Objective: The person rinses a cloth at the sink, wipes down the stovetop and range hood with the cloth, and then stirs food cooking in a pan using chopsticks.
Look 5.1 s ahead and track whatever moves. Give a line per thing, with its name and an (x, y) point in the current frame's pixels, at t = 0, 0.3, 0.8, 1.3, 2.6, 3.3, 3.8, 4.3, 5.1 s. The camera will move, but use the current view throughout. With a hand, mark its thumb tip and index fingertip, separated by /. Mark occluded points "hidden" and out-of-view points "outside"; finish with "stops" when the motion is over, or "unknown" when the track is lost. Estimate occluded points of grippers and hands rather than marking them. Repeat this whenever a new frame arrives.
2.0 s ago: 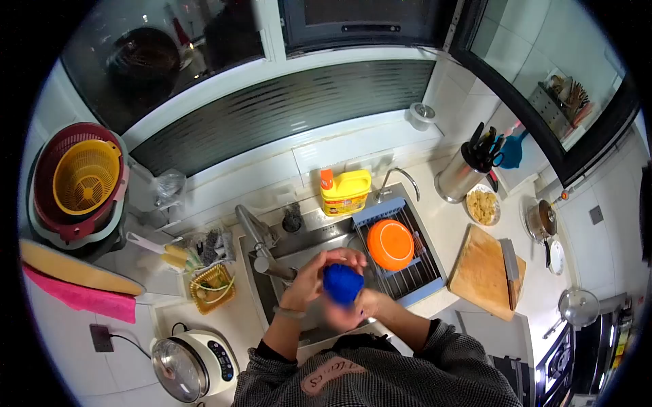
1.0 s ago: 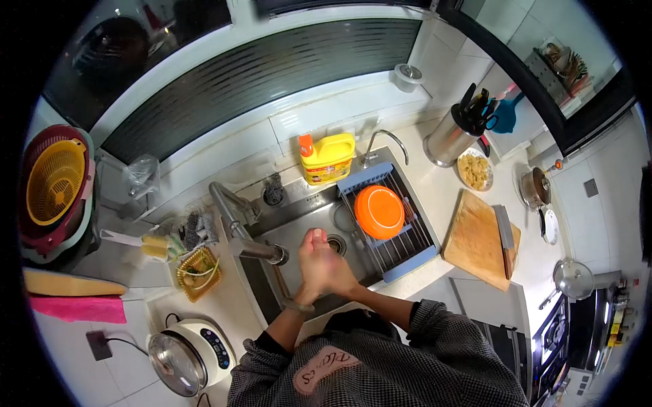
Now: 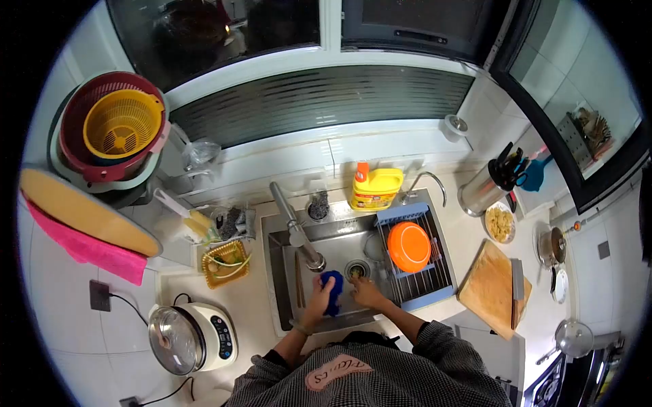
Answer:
blue cloth: (332, 291) (337, 290) (276, 225) (273, 276) (461, 395) outside outside (543, 385) (558, 363)
left hand: (334, 278)/(332, 275) (337, 288)/(325, 275) (273, 233)/(271, 219) (275, 285)/(276, 268) (468, 402)/(476, 391) outside (561, 395)/(558, 393) (540, 388)/(547, 382) (558, 368)/(559, 361)
right hand: (348, 298)/(349, 283) (339, 316)/(338, 306) (347, 306)/(342, 297) (356, 304)/(351, 296) (444, 389)/(449, 380) outside outside outside outside

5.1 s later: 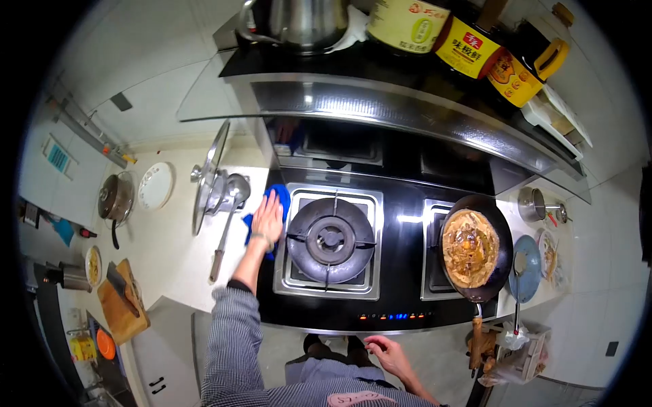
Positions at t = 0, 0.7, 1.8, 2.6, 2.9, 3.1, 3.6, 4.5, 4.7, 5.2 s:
blue cloth: (272, 208) (398, 192) (338, 314) (265, 278) (287, 190) (331, 182) (383, 294) (276, 300) (287, 217) (298, 168)
left hand: (282, 210)/(278, 198) (420, 214)/(425, 199) (366, 326)/(359, 308) (279, 287)/(273, 272) (311, 192)/(313, 183) (363, 193)/(363, 188) (388, 321)/(402, 310) (293, 299)/(297, 294) (277, 220)/(283, 212) (301, 175)/(312, 170)
right hand: (370, 345)/(366, 340) (408, 353)/(404, 349) (428, 352)/(423, 349) (404, 344)/(399, 341) (406, 345)/(402, 342) (408, 346)/(404, 342) (414, 347)/(410, 344) (402, 341)/(397, 337) (399, 338)/(394, 334) (399, 336)/(396, 332)

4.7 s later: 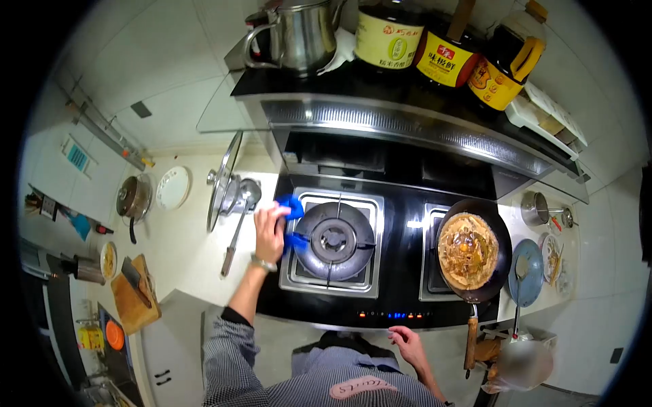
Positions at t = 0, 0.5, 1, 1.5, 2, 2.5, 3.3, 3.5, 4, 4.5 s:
blue cloth: (290, 216) (308, 170) (343, 165) (390, 175) (435, 184) (450, 174) (421, 212) (407, 285) (474, 316) (563, 146)
left hand: (281, 218)/(287, 211) (307, 181)/(318, 176) (336, 180)/(355, 179) (382, 184)/(398, 184) (425, 187)/(440, 188) (433, 174)/(442, 169) (412, 230)/(428, 225) (398, 305)/(413, 301) (430, 320)/(432, 287) (388, 320)/(397, 312)
right hand: (394, 334)/(390, 330) (395, 334)/(393, 330) (395, 331)/(393, 327) (402, 329)/(400, 324) (415, 332)/(412, 327) (421, 336)/(419, 332) (425, 340)/(421, 337) (421, 338)/(417, 334) (460, 298)/(475, 281) (538, 161)/(537, 144)

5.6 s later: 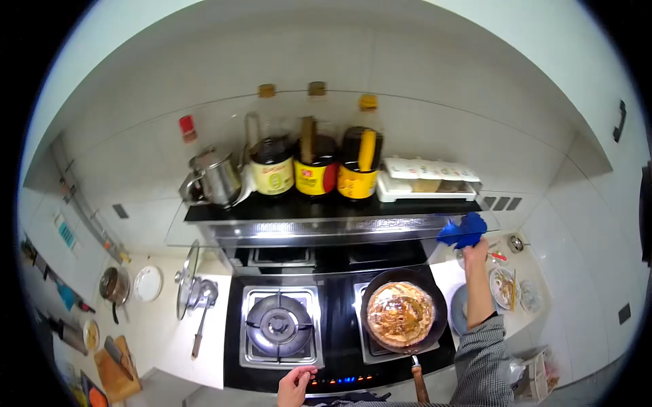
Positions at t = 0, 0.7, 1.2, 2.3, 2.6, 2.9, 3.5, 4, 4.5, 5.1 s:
blue cloth: (463, 231) (187, 270) (176, 212) (241, 364) stops
pair of wooden chopsticks: (513, 290) (513, 290) (513, 290) (513, 290) (513, 290) (513, 290) (515, 289) (505, 291) (442, 323) (425, 317)
black pan with wooden handle: (403, 311) (403, 311) (403, 311) (403, 311) (410, 313) (416, 311) (423, 308) (407, 312) stops
left hand: (309, 373)/(314, 368) (188, 366)/(176, 349) (179, 224)/(176, 213) (406, 400)/(405, 398) (432, 401)/(428, 403) (433, 398)/(431, 401) (437, 392)/(438, 401) (427, 387)/(421, 387) (426, 386)/(417, 388) unknown
right hand: (475, 231)/(471, 219) (185, 262)/(171, 261) (291, 358)/(282, 348) (488, 354)/(483, 356) (510, 337)/(506, 336) (520, 304)/(519, 300) (517, 300)/(513, 296) (515, 303)/(514, 302) (458, 319)/(450, 322) (434, 315)/(429, 316)

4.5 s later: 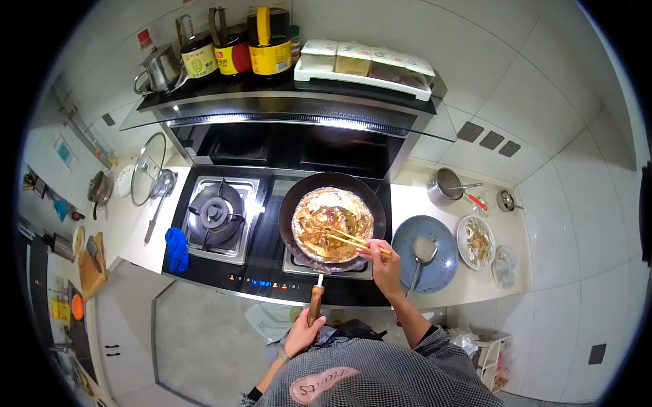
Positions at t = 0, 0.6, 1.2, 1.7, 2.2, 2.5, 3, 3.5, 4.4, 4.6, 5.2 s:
pair of wooden chopsticks: (357, 242) (343, 230) (349, 244) (369, 234) (359, 226) (347, 225) (350, 235) (370, 242) (371, 236) (360, 243) (358, 224)
right hand: (375, 244)/(366, 245) (350, 229)/(346, 229) (356, 245)/(354, 246) (378, 237)/(375, 236) (366, 230)/(362, 227) (352, 234)/(349, 229) (355, 246)/(351, 240) (380, 238)/(375, 238) (381, 230)/(374, 234) (369, 239)/(361, 240) (369, 217)/(363, 220)

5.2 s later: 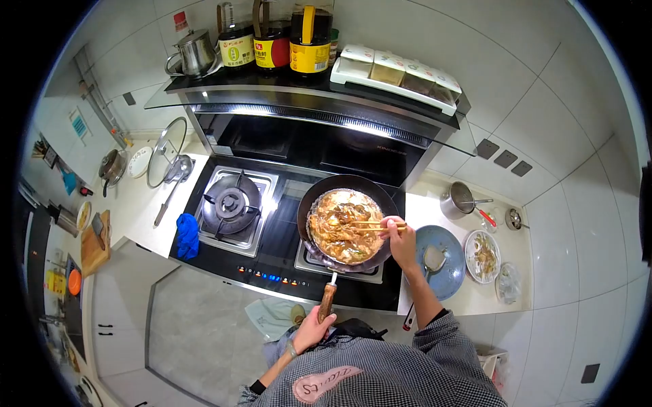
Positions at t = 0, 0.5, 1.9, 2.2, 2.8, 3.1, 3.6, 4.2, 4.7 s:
pair of wooden chopsticks: (378, 226) (358, 215) (364, 231) (362, 237) (366, 237) (359, 247) (369, 234) (357, 223) (351, 247)
right hand: (390, 220)/(383, 223) (362, 219)/(358, 215) (371, 248)/(368, 241) (369, 259)/(364, 249) (371, 245)/(368, 240) (366, 257)/(362, 253) (372, 245)/(370, 241) (362, 239)/(359, 234) (359, 256)/(353, 251)

